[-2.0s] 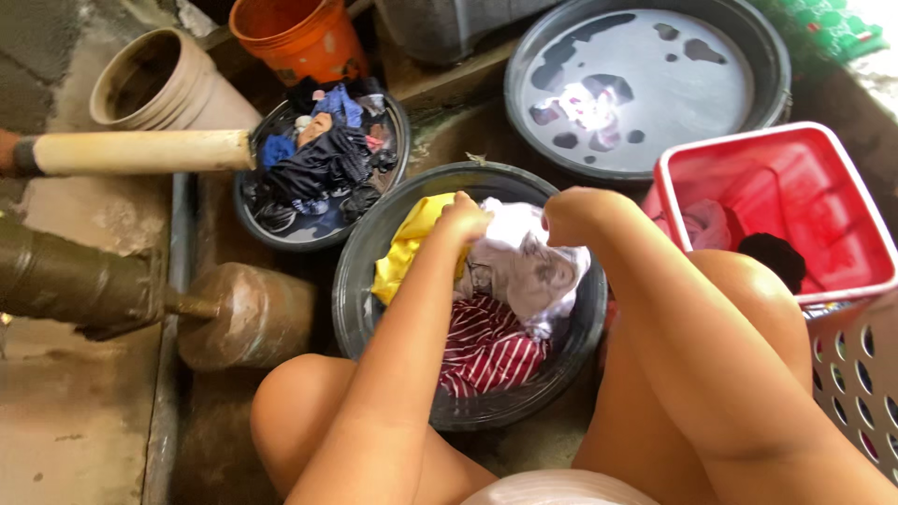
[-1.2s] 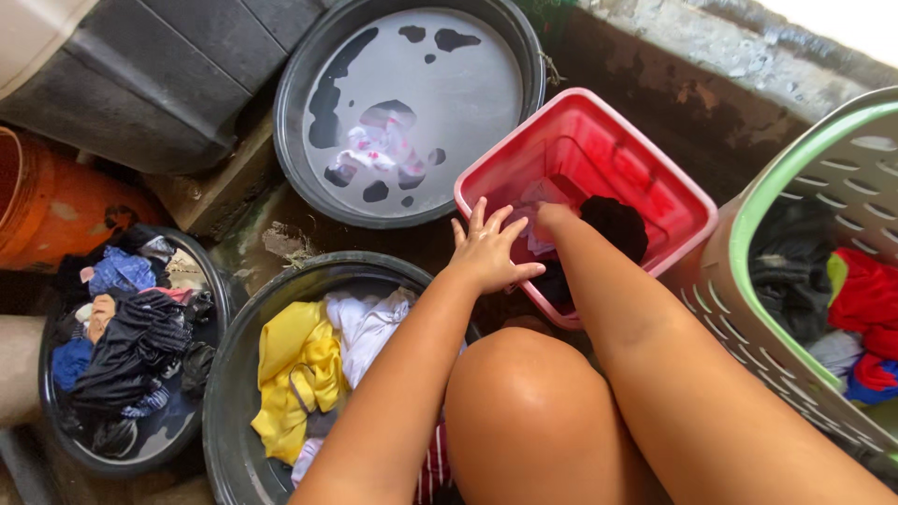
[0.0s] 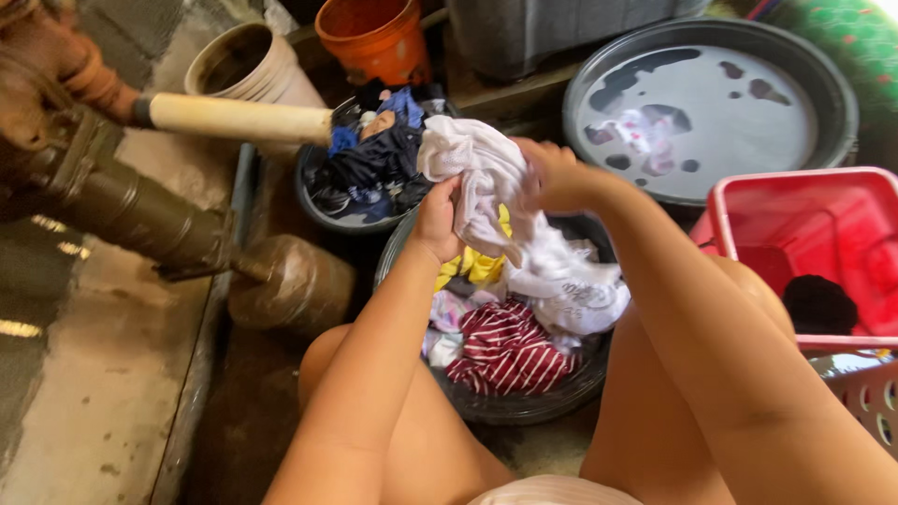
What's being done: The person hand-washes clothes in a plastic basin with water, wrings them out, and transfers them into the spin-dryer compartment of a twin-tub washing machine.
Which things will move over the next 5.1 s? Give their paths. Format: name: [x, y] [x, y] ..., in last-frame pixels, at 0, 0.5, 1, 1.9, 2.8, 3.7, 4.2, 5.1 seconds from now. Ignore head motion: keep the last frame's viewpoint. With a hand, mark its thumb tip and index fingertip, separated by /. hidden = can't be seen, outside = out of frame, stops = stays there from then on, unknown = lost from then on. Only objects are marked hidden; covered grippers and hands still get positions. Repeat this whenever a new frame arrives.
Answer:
plain white garment: [477, 180] [486, 220] [503, 194] [495, 155] [477, 242] [463, 218] [406, 224] [406, 224]
white shirt with gray print: [575, 292] [575, 292] [575, 292] [575, 292] [575, 292] [575, 292] [521, 257] [478, 241]
left hand: [463, 172]/[489, 168] [442, 206]/[418, 218] [439, 176]/[451, 178] [460, 183]/[440, 165] [464, 241]/[454, 251] [465, 245]/[446, 226] [483, 251]/[491, 218] [495, 243]/[503, 232]
right hand: [520, 197]/[501, 147] [487, 193]/[480, 192] [525, 166]/[532, 171] [518, 173]/[533, 149] [477, 245]/[481, 250] [485, 237]/[496, 230] [505, 240]/[529, 231] [493, 255]/[497, 257]

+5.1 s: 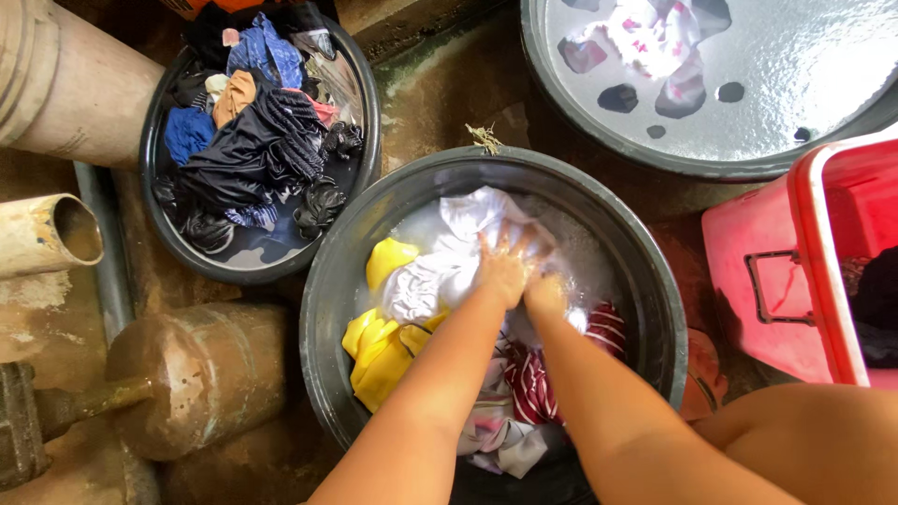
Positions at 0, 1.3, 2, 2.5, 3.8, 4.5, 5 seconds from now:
black garment: [878, 302] hidden outside hidden outside outside outside
left hand: [532, 274]/[544, 250] [686, 294]/[659, 233] outside unknown
right hand: [526, 280]/[532, 276] [740, 160]/[764, 135] outside unknown

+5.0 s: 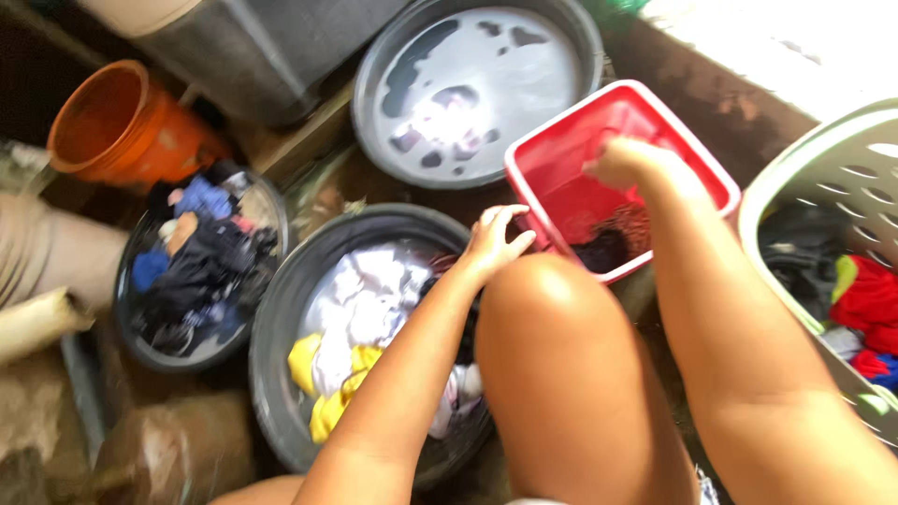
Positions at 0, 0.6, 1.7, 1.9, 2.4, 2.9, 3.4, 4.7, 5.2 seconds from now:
leopard-print garment: [631, 227] [631, 227] [639, 197] [638, 197] [628, 202] hidden [57, 500] [202, 407] [268, 394]
small black garment: [600, 252] [600, 252] [600, 252] [600, 252] [600, 252] [589, 240] [359, 317] [400, 385] [394, 380]
left hand: [530, 242]/[521, 212] [559, 252]/[542, 223] [552, 257]/[536, 222] [550, 252]/[532, 220] [553, 257]/[534, 223] [566, 255]/[531, 174] [391, 322]/[353, 261] [349, 304]/[330, 293] [427, 348]/[418, 335]
right hand: [592, 174]/[593, 173] [574, 244]/[576, 240] [581, 228]/[580, 227] [584, 225]/[583, 224] [589, 239]/[585, 240] [573, 191]/[574, 189] [313, 257]/[261, 250] [360, 240]/[345, 220] [444, 304]/[417, 291]

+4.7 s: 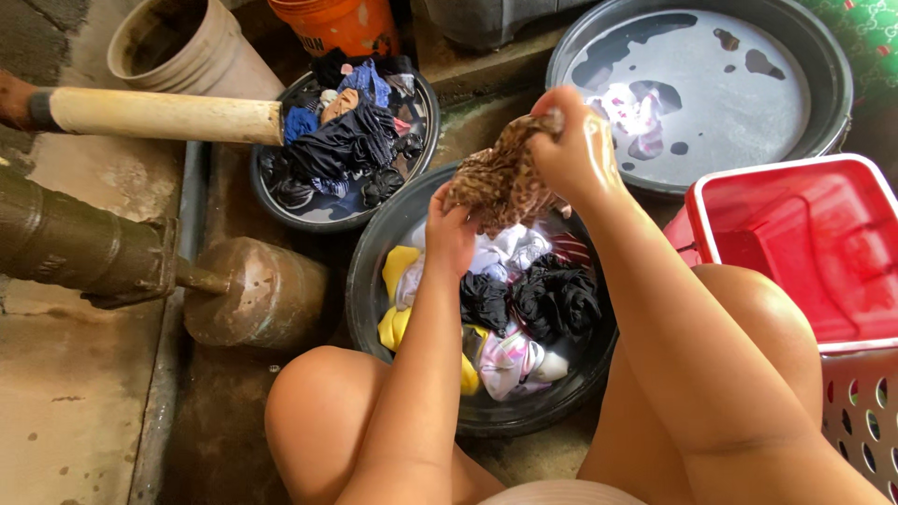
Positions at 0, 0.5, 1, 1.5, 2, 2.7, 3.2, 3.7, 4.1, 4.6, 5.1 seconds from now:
black garment: [557, 299] [557, 299] [557, 299] [557, 299] [557, 299] [557, 299] [557, 299] [500, 242] [504, 251] [481, 265] [501, 283]
leopard-print garment: [505, 180] [507, 217] [499, 192] stops
small black garment: [484, 300] [480, 294] [491, 256] [478, 250] [485, 280] [509, 290] [517, 318] [501, 298] [490, 296] [473, 289] [489, 292]
left hand: [468, 210]/[453, 193] [507, 282]/[499, 269] [479, 251]/[462, 209] [453, 233]/[461, 190] [476, 272]/[466, 218] [511, 260]/[526, 242] [513, 344]/[499, 327] [501, 325]/[459, 280] [474, 295]/[438, 262] [451, 273]/[439, 258] [459, 281]/[458, 278]
right hand: [553, 139]/[545, 116] [562, 241]/[535, 223] [530, 251]/[527, 237] [521, 273]/[524, 228] [517, 264]/[513, 257] [550, 304]/[532, 272] [549, 295]/[549, 257] [526, 319]/[529, 254] [498, 304]/[527, 257] [489, 275]/[511, 254] [504, 286]/[520, 257]

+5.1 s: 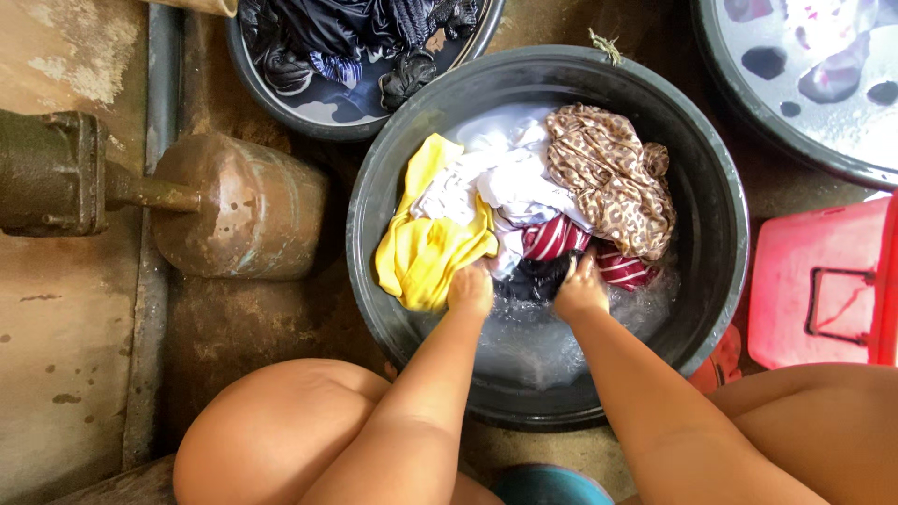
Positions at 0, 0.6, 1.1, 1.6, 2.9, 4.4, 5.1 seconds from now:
plain white garment: [456, 180] [456, 180] [456, 180] [468, 169] [481, 154] [500, 133] [500, 133]
white shirt with gray print: [519, 185] [519, 185] [519, 185] [547, 152] [543, 156] [546, 156] [539, 171]
black garment: [536, 278] [574, 312] stops
leopard-print garment: [612, 180] [612, 180] [628, 183] [624, 158] [629, 133] [619, 139] [619, 139]
small black garment: [516, 285] [544, 328] stops
red and white striped garment: [578, 248] [547, 237] [575, 229] [609, 218] [609, 218] [609, 218] [586, 227]
left hand: [483, 275]/[481, 267] [521, 268]/[524, 248] [552, 289]/[543, 268] [560, 198]/[565, 146] [544, 163]/[538, 144] [552, 229]/[508, 189] [560, 286]/[540, 233]
right hand: [547, 293]/[575, 257] [541, 259]/[551, 229] [565, 230]/[590, 177] [581, 173]/[595, 148] [565, 174]/[572, 159] [568, 204]/[586, 175] [571, 221]/[581, 217]

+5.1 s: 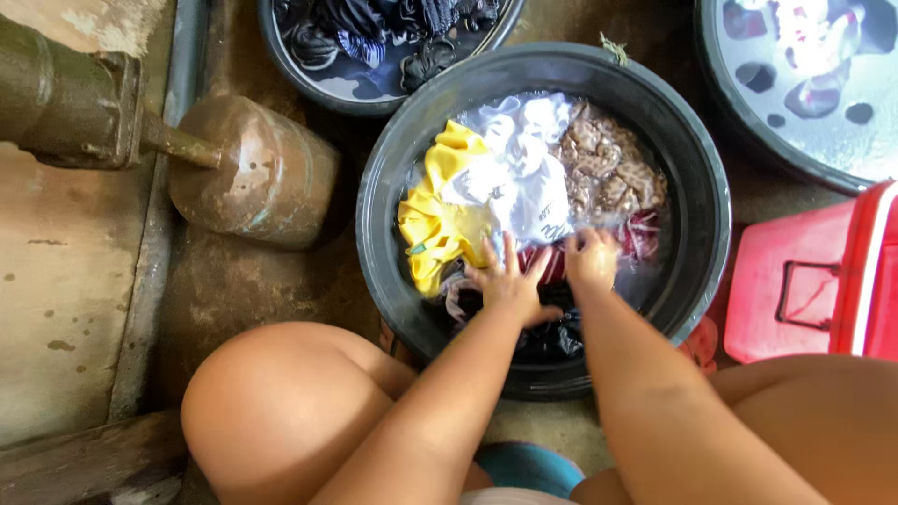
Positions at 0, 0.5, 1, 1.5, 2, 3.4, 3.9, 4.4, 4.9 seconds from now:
dark round wash basin: [544, 222] [544, 222] [544, 222] [544, 222] [544, 222] [500, 344] [406, 394] [388, 411] [383, 409]
white shirt with gray print: [533, 189] [533, 189] [533, 189] [533, 189] [540, 191] [354, 495] stops
black garment: [558, 325] [579, 258] [560, 332] stops
small black garment: [533, 337] [544, 291] [525, 350] stops
yellow garment: [439, 210] [439, 210] [439, 210] [433, 243] [457, 241] [327, 386] stops
red and white striped garment: [582, 250] [582, 242] [588, 252] [575, 283] stops
left hand: [552, 309]/[535, 253] [545, 329]/[522, 268] [553, 326]/[541, 284] [510, 276]/[471, 255] [514, 234]/[480, 205] [618, 463]/[597, 436] [551, 354]/[552, 331] [550, 412]/[550, 385] [547, 409]/[550, 392]
right hand: [567, 242]/[578, 239] [546, 281]/[580, 253] [572, 237]/[587, 224] [568, 233]/[593, 222] [540, 242]/[551, 221] [633, 330]/[664, 309] [529, 479]/[555, 467] [543, 429]/[560, 410] [516, 436]/[560, 402]

